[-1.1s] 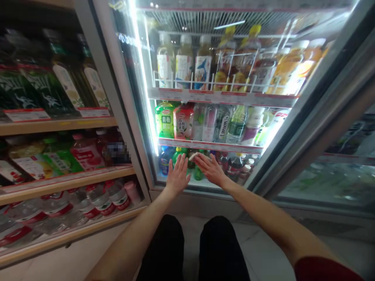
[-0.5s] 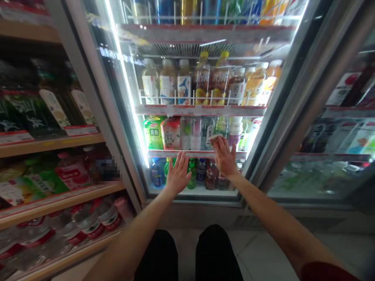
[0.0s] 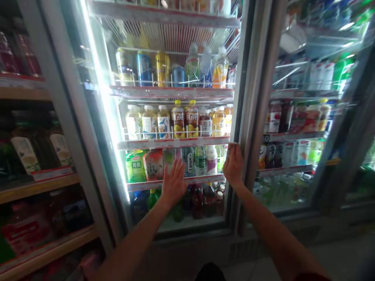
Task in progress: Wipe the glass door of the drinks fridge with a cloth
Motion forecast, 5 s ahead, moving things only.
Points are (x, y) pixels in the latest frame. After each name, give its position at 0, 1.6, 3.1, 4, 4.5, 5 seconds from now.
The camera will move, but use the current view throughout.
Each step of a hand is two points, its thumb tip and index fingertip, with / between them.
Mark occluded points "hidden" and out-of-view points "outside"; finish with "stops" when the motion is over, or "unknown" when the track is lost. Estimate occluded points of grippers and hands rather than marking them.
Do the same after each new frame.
small white cloth: (233, 145) (104, 156) (146, 118) (170, 57) (167, 61) (178, 55)
left hand: (186, 180)/(184, 163) (106, 181)/(97, 165) (128, 155)/(122, 136) (149, 93)/(145, 76) (159, 82)/(164, 62) (180, 77)/(183, 62)
right hand: (228, 157)/(232, 145) (115, 163)/(99, 162) (135, 137)/(130, 120) (175, 77)/(164, 53) (170, 81)/(167, 55) (195, 95)/(195, 81)

